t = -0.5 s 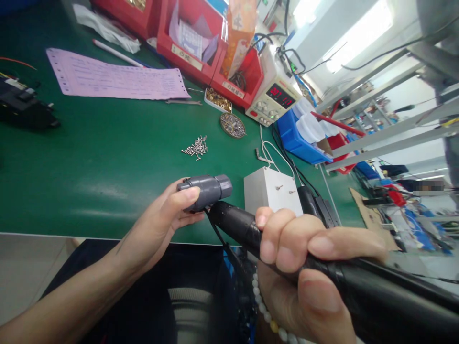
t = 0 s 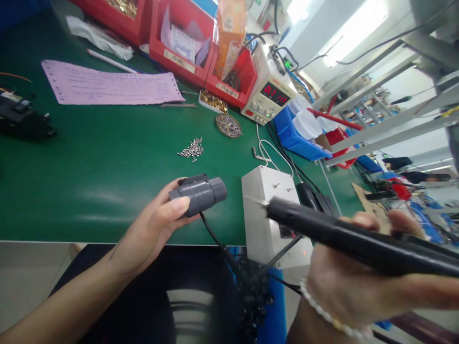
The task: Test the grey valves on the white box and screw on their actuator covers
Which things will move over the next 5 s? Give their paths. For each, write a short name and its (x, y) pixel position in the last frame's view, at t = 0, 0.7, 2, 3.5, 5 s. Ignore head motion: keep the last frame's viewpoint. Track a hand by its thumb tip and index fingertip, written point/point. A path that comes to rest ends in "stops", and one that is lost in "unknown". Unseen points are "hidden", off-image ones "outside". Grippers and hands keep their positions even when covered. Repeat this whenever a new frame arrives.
grey valve with black actuator: (198, 194) (205, 207) (204, 210) (207, 213) (212, 199)
left hand: (188, 192)/(199, 180) (209, 222)/(201, 188) (210, 224)/(203, 185) (211, 228)/(200, 185) (197, 193)/(218, 184)

